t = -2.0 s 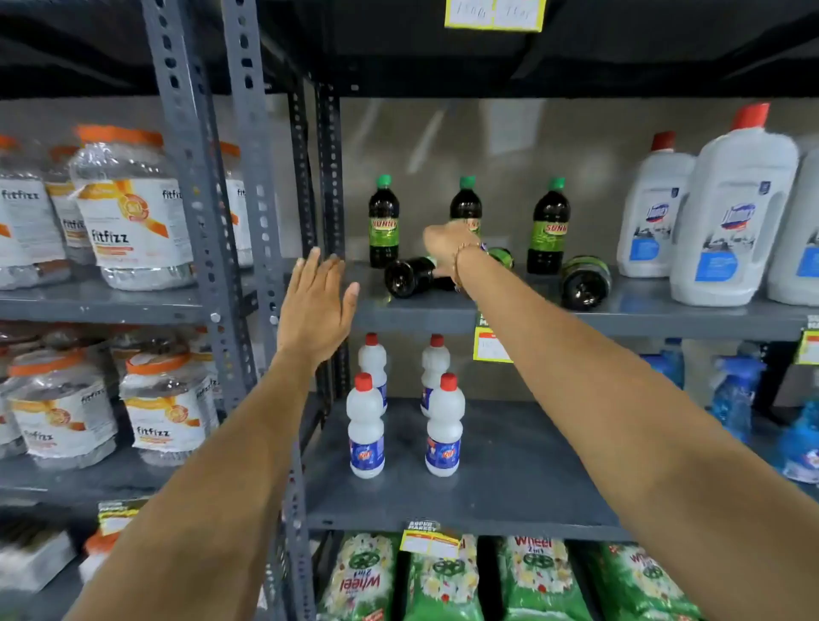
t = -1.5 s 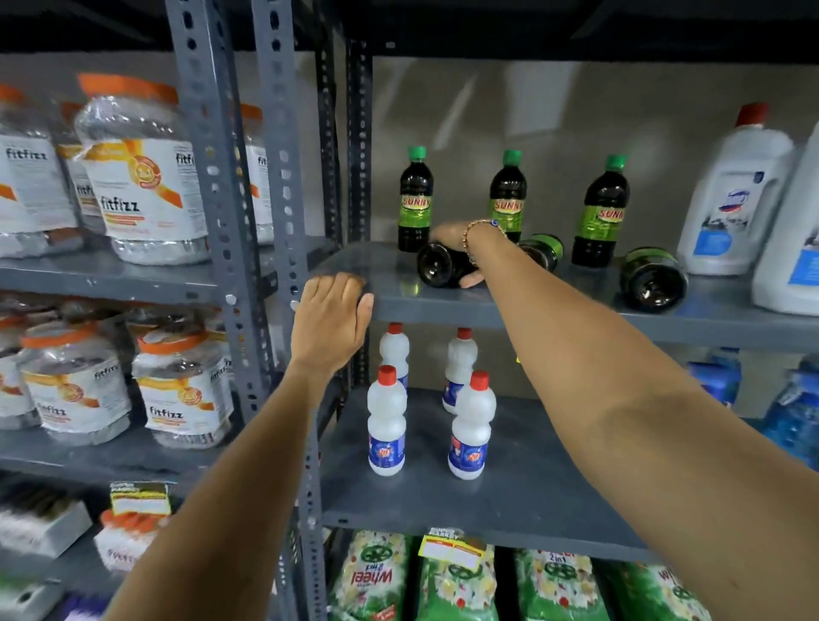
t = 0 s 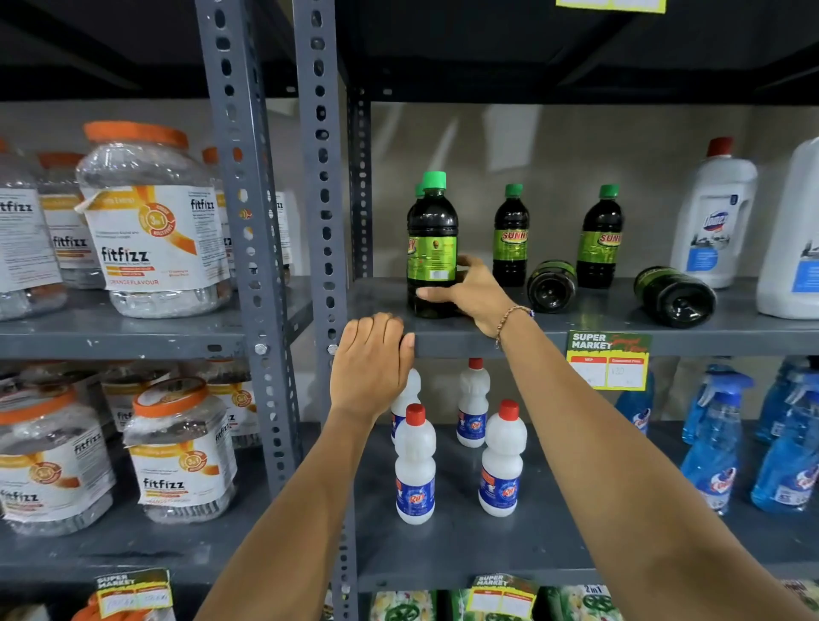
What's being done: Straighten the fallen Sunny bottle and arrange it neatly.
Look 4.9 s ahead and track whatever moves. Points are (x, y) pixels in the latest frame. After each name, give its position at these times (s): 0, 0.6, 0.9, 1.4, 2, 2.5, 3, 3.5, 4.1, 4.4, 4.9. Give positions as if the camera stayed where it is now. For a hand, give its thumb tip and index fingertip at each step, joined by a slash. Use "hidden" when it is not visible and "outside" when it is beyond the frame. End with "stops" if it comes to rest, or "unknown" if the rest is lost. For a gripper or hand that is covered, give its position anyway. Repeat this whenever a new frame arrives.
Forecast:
left hand: (404, 331)/(391, 332) (404, 330)/(391, 329) (403, 330)/(390, 329) (403, 330)/(390, 330) (433, 299)/(412, 278) (428, 302)/(417, 279) (429, 306)/(426, 282) (430, 306)/(425, 283) (437, 299)/(430, 287) (519, 315)/(509, 312) (506, 339)/(488, 328)
right hand: (418, 297)/(449, 265) (409, 297)/(442, 270) (415, 295)/(445, 266) (408, 301)/(447, 265) (441, 296)/(437, 268) (432, 299)/(431, 277) (432, 301)/(432, 280) (435, 301)/(434, 282) (470, 274)/(474, 271) (571, 248)/(565, 250) (522, 266)/(556, 272)

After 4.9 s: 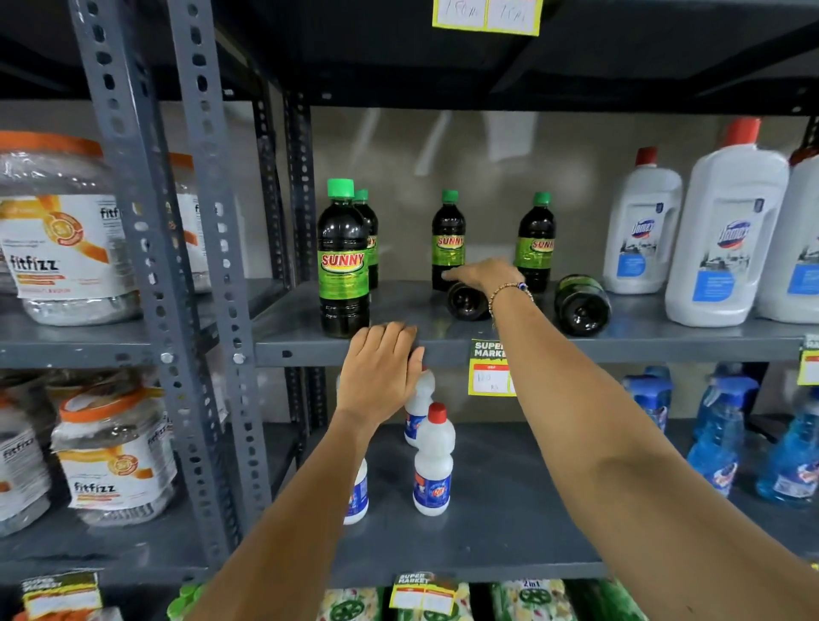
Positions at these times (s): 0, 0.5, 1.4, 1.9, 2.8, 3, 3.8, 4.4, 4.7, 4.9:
dark Sunny bottle with green cap: (470, 297) (467, 263) (463, 259) (462, 260) (462, 261) (463, 260) (475, 263) stops
left hand: (414, 347)/(402, 335) (413, 344)/(401, 333) (415, 345)/(404, 333) (415, 344)/(403, 335) (443, 307)/(430, 286) (467, 306)/(455, 283) (481, 308)/(477, 288) (476, 304)/(450, 276) (527, 260)/(528, 262) (559, 305)/(558, 307)
right hand: (442, 273)/(481, 279) (449, 280)/(469, 278) (442, 309)/(480, 277) (451, 315)/(468, 286) (447, 316)/(462, 287) (461, 317)/(459, 290) (470, 322)/(468, 294) (481, 327)/(489, 288) (617, 248)/(601, 239) (612, 282)/(611, 293)

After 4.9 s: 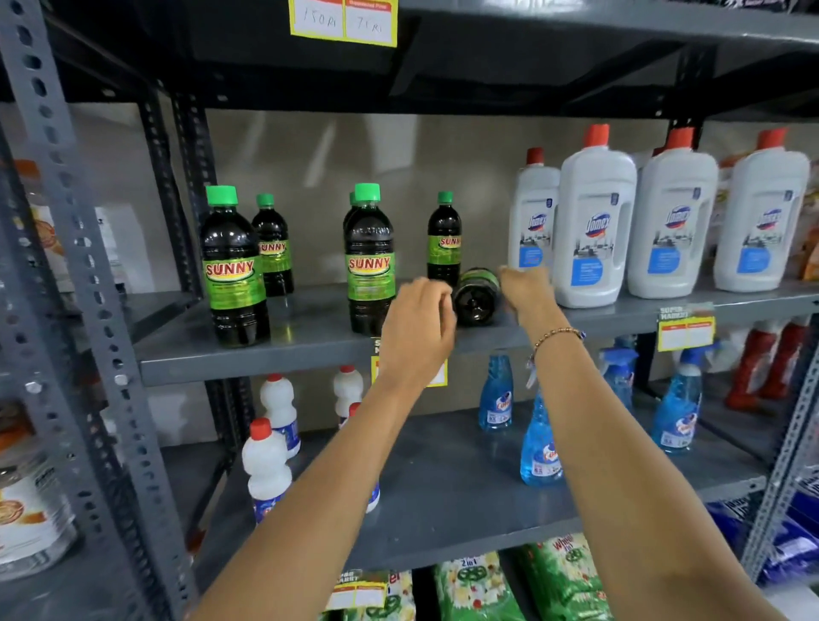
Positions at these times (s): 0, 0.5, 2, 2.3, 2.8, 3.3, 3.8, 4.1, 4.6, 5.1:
dark Sunny bottle with green cap: (476, 296) (478, 299) (475, 255) (478, 255) (475, 256) (475, 255) (477, 256) (482, 255) (476, 255) (486, 258)
left hand: (444, 298)/(447, 300) (444, 326)/(434, 337) (444, 337)/(432, 323) (446, 337)/(432, 325) (444, 336)/(430, 324) (446, 337)/(432, 324) (446, 338)/(434, 325) (450, 326)/(440, 325) (477, 296)/(461, 282) (487, 298)/(469, 281)
right hand: (501, 273)/(504, 284) (454, 281)/(462, 287) (466, 304)/(483, 265) (465, 303)/(487, 265) (462, 303)/(484, 268) (464, 307)/(479, 274) (462, 306)/(472, 276) (467, 303)/(463, 281) (485, 301)/(476, 283) (496, 302)/(486, 284)

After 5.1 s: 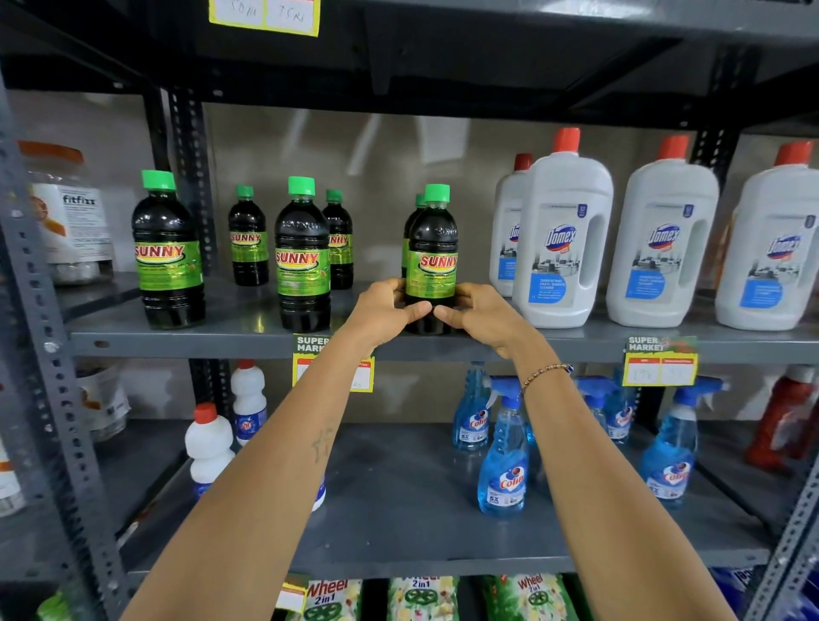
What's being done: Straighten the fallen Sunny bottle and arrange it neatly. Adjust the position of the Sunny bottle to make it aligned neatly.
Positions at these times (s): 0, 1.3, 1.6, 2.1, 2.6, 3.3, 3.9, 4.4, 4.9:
left hand: (427, 307)/(416, 286) (422, 306)/(416, 285) (421, 305)/(414, 285) (421, 304)/(410, 284) (419, 305)/(417, 284) (276, 279)/(250, 270) (294, 312)/(292, 287) (115, 267)/(107, 259) (168, 300)/(167, 288)
right hand: (435, 311)/(433, 291) (426, 308)/(433, 292) (427, 309)/(432, 291) (426, 309)/(429, 291) (427, 309)/(433, 290) (339, 306)/(342, 296) (297, 322)/(318, 298) (193, 308)/(191, 297) (167, 313)/(195, 295)

